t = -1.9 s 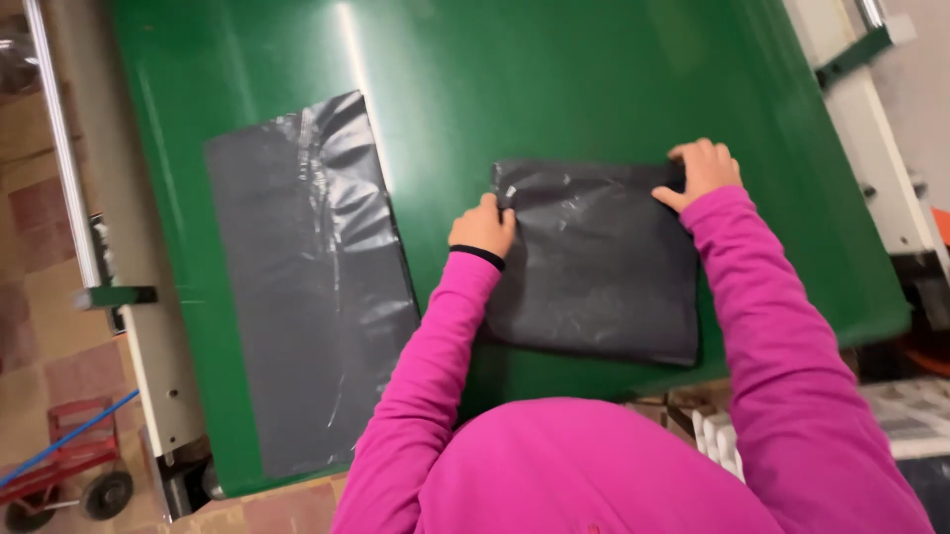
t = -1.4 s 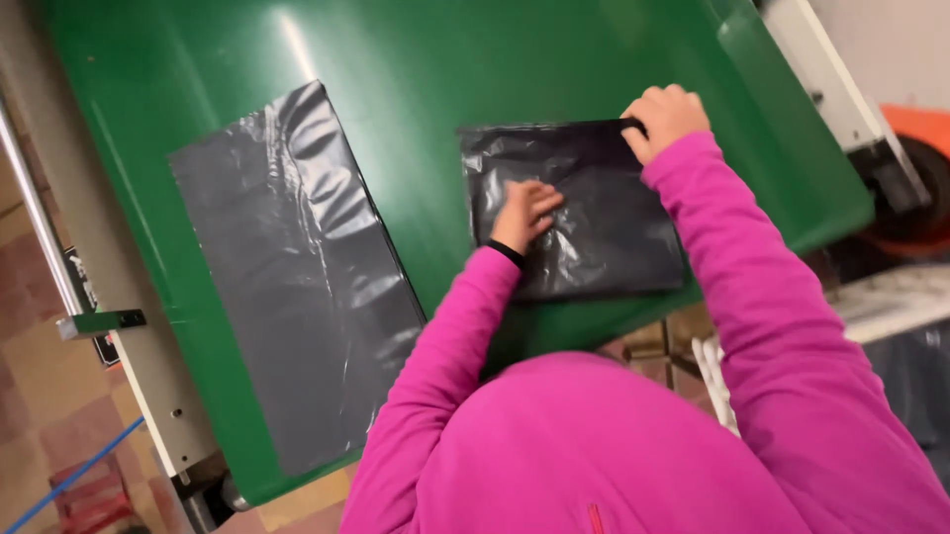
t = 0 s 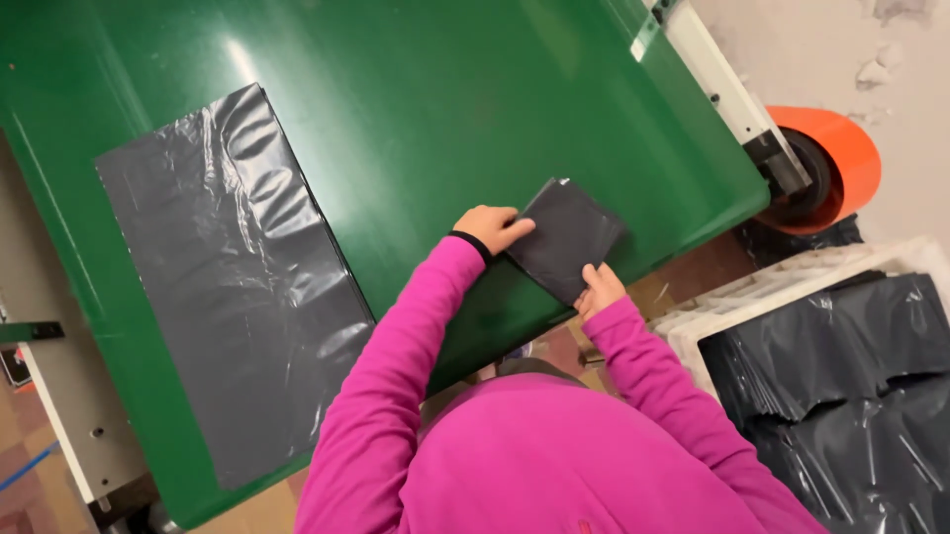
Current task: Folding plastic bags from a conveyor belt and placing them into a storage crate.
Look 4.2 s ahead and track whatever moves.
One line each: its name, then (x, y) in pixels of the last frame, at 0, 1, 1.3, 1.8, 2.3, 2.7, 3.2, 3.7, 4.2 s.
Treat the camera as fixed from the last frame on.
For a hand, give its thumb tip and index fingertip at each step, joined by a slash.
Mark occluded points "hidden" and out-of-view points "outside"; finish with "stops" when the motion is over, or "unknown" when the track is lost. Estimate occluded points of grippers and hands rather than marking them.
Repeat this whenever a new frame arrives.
black plastic bag: (566, 240) (568, 249) (546, 233) stops
black plastic bag: (235, 282) (254, 302) (277, 300) (265, 299) (305, 304) (335, 279) (334, 279) (325, 296) (313, 292)
left hand: (526, 213)/(511, 228) (405, 429)/(348, 393) (342, 463)/(280, 430) (321, 456)/(270, 434) (180, 444)/(183, 434) (186, 252)/(184, 249) (185, 254)/(168, 252) (153, 322)/(211, 297) (230, 380)/(215, 366)
right hand: (584, 264)/(576, 251) (508, 281)/(499, 232) (405, 438)/(360, 392) (353, 387)/(323, 386) (392, 312)/(389, 307) (315, 199)/(317, 181) (299, 197)/(300, 180) (320, 297)/(302, 293) (330, 318)/(308, 305)

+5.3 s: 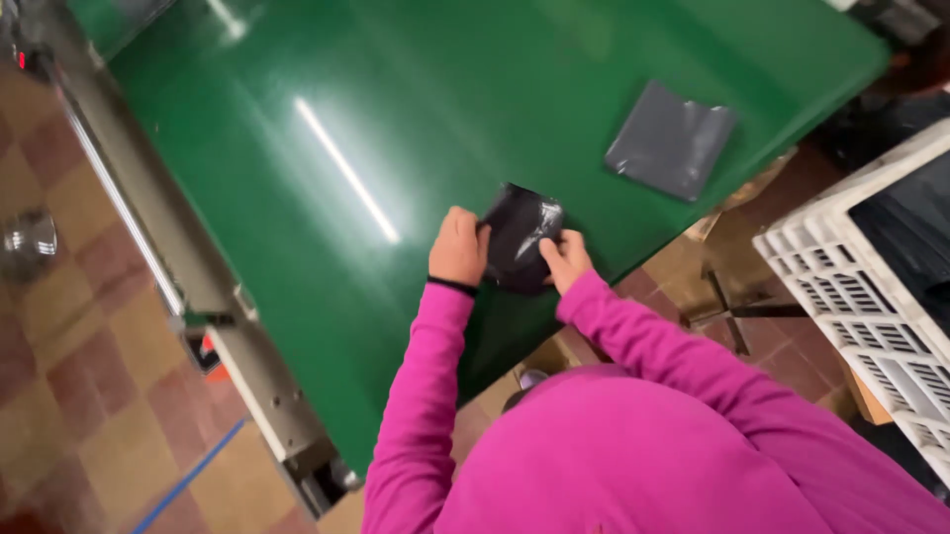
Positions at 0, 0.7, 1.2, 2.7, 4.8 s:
black plastic bag: (669, 141) (657, 130) (872, 135) (949, 169) hidden
black plastic bag: (521, 237) (654, 120) (915, 113) outside hidden
black plastic bag: hidden hidden hidden (435, 236) (403, 323)
left hand: (487, 221)/(473, 216) (628, 105)/(602, 102) (926, 103)/outside (889, 218)/(872, 219) (321, 502)/(342, 467)
right hand: (547, 238)/(551, 228) (683, 123)/(726, 75) (899, 123)/(933, 76) (905, 155)/outside (517, 283)/(492, 288)

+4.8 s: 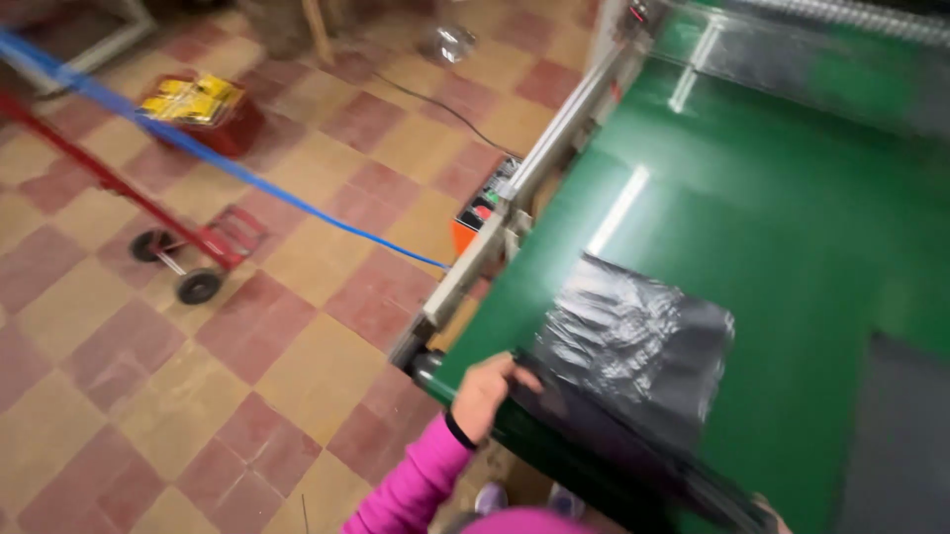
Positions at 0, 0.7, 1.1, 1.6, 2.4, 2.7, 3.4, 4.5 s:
black plastic bag: (631, 378) (618, 361) (619, 358) (616, 357) (621, 371) (638, 406) (697, 405) (833, 428)
black plastic bag: (902, 438) (902, 438) (902, 438) (902, 438) (902, 438) (902, 438) (902, 438) (907, 475)
left hand: (505, 376)/(529, 380) (567, 278)/(562, 260) (621, 320)/(622, 305) (546, 267)/(585, 300) (535, 357)/(537, 355) (624, 381)/(606, 392) (690, 398)/(695, 369) outside
right hand: (758, 502)/(734, 473) (721, 356)/(730, 351) (685, 336)/(700, 323) (687, 386)/(688, 374) (597, 414)/(604, 387) (584, 445)/(587, 426) outside outside

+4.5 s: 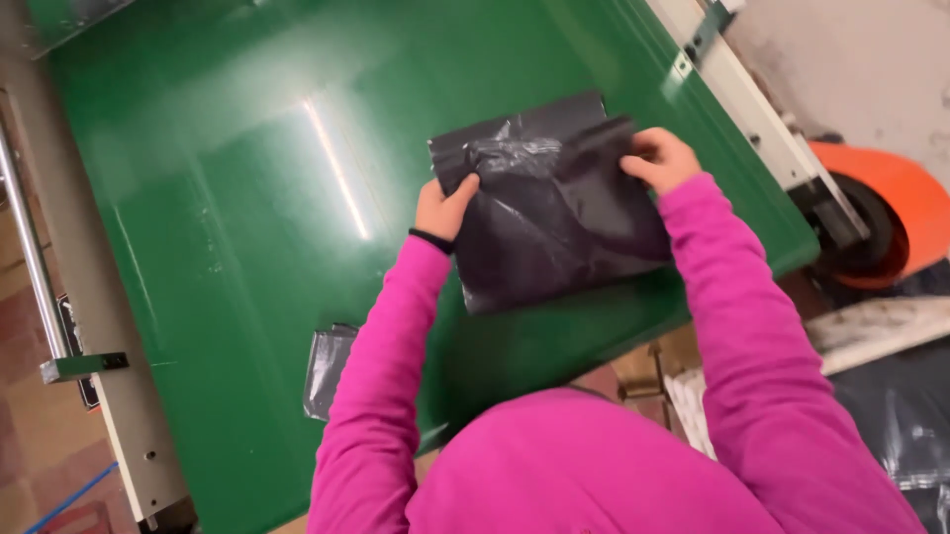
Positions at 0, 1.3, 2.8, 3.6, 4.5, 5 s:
black plastic bag: (332, 371) (332, 371) (332, 371) (513, 389) (646, 427) (693, 501)
black plastic bag: (549, 205) (549, 233) (600, 300) (688, 419) (948, 436) (948, 436)
left hand: (473, 179)/(477, 175) (424, 207)/(474, 210) (574, 325)/(562, 304) (475, 375)/(469, 352) (577, 414)/(600, 397) (666, 462)/(676, 432)
right hand: (625, 162)/(631, 147) (609, 252)/(598, 234) (623, 287)/(633, 251) (717, 418)/(730, 397) (881, 428)/(912, 434) (700, 476)/(683, 438)

